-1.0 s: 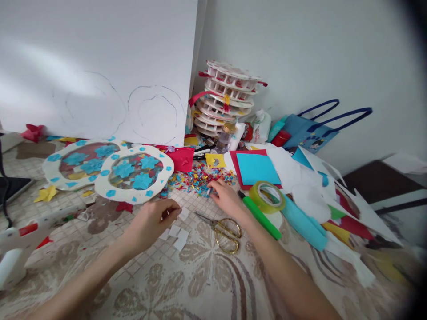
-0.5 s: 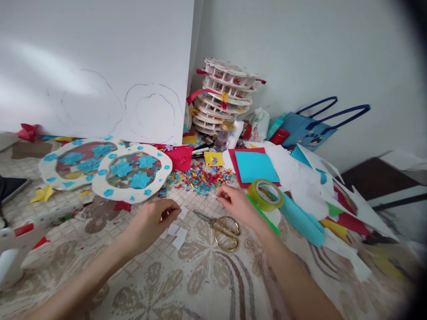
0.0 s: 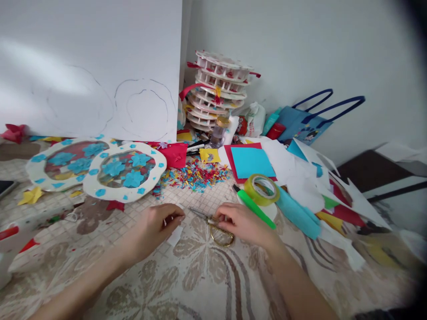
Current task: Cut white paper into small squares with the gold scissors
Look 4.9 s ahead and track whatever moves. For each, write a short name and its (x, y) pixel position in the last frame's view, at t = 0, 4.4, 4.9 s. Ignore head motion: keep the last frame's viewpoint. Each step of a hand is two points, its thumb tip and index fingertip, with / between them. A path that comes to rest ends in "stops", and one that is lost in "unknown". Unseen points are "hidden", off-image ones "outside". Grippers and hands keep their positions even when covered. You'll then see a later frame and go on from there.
left hand: (181, 217)/(185, 221) (283, 318)/outside unknown
right hand: (222, 224)/(218, 224) (292, 174)/(290, 174) (287, 162)/(279, 159)

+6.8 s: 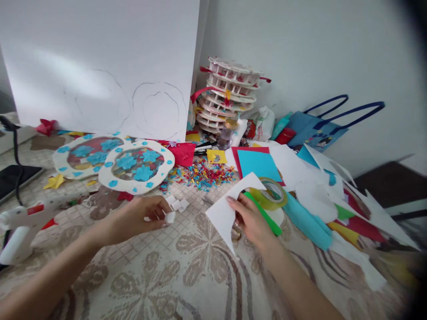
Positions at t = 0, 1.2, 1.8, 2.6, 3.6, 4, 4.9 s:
white paper scrap with curved cutout: (224, 210) (213, 218) (214, 217) (212, 213) (213, 212) (218, 214) (219, 213)
small white square piece: hidden (193, 218) (196, 227) (199, 229) (198, 232) (202, 229) (204, 229)
right hand: (228, 198)/(229, 201) (220, 204)/(220, 217) (220, 206)/(220, 220) (213, 212)/(211, 216) (205, 225)/(205, 220) stops

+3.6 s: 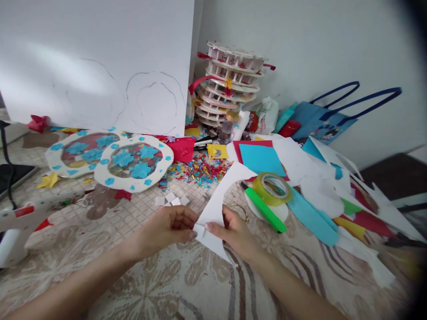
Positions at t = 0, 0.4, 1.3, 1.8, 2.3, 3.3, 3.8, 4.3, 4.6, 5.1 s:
white paper scrap with curved cutout: (214, 210) (219, 212) (221, 211) (222, 211) (222, 210) (222, 214) (221, 214) (221, 214) (220, 215) (217, 212)
left hand: (198, 237)/(199, 225) (200, 234)/(206, 221) (201, 231)/(209, 216) (205, 233)/(209, 219) (199, 232)/(208, 223) (200, 232)/(211, 219) (199, 236)/(209, 231) (198, 235)/(209, 227) (202, 239)/(206, 225) (202, 243)/(209, 228)
right hand: (206, 224)/(206, 218) (209, 223)/(208, 215) (209, 226)/(208, 216) (209, 225)/(208, 217) (211, 223)/(209, 216) (207, 227)/(205, 217) (207, 227)/(203, 219) (206, 227)/(204, 220) (205, 229)/(204, 223) (205, 235)/(203, 221)

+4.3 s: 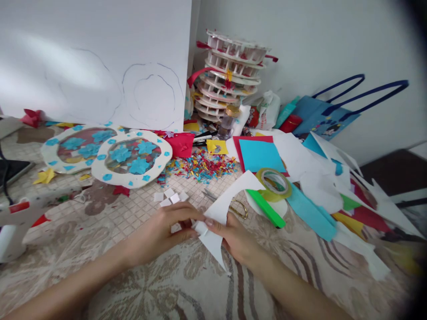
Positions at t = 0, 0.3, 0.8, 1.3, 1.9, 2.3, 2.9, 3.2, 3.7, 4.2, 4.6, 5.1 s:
white paper scrap with curved cutout: (220, 210) (219, 211) (215, 208) (217, 207) (218, 206) (218, 206) (219, 206) (220, 206) (220, 206) (218, 205) (217, 206) (208, 196)
left hand: (196, 231)/(207, 223) (201, 234)/(204, 221) (200, 238)/(208, 224) (201, 231)/(209, 220) (201, 230)/(207, 221) (202, 220)/(202, 225) (201, 219)/(199, 226) (205, 238)/(203, 224) (206, 234)/(202, 225) (206, 232)/(200, 234) (207, 232)/(200, 233) (198, 220)/(193, 225)
right hand: (205, 223)/(203, 216) (204, 225)/(202, 218) (203, 231)/(202, 217) (206, 224)/(205, 215) (207, 226)/(206, 218) (207, 227)/(205, 220) (207, 227)/(206, 219) (207, 226)/(207, 220) (206, 228)/(206, 221) (207, 225)/(205, 223) (205, 231)/(205, 223) (219, 226)/(214, 218)

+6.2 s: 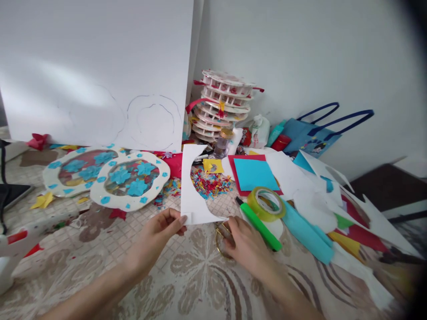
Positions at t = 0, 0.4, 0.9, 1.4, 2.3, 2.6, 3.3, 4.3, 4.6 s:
gold scissors: (222, 236) (220, 228) (207, 249) (202, 253) (202, 254) (202, 254) (199, 248) (201, 243) (201, 242)
white paper scrap with curved cutout: (191, 197) (179, 179) (179, 184) (186, 192) (188, 196) stops
small white square piece: (187, 218) (177, 200) (178, 205) (186, 214) (189, 218) stops
left hand: (186, 215)/(183, 222) (178, 197)/(175, 204) (178, 204)/(175, 211) (185, 214)/(185, 217) (188, 216)/(187, 222) stops
right hand: (231, 238)/(226, 229) (232, 244)/(225, 232) (200, 258)/(206, 258) (196, 260)/(195, 266) (196, 256)/(195, 265) (196, 256)/(196, 265) (190, 252)/(194, 265) (197, 244)/(196, 262) (196, 241)/(196, 261)

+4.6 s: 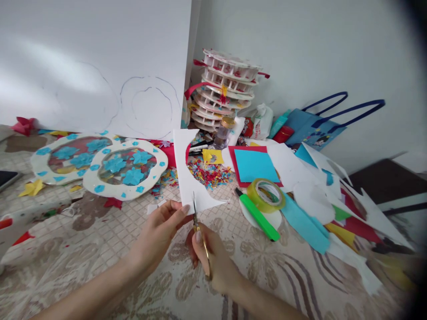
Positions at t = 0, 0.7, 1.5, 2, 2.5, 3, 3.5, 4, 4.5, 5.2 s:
white paper scrap with curved cutout: (187, 183) (185, 183) (185, 181) (187, 184) (186, 183) (189, 187) (187, 188) (190, 190) stops
small white square piece: (188, 207) (188, 207) (189, 207) (190, 210) (189, 209) (193, 214) stops
left hand: (188, 206)/(184, 212) (187, 206)/(183, 211) (187, 207)/(183, 212) (190, 208)/(185, 214) (191, 207)/(187, 215) (194, 211)/(190, 221) stops

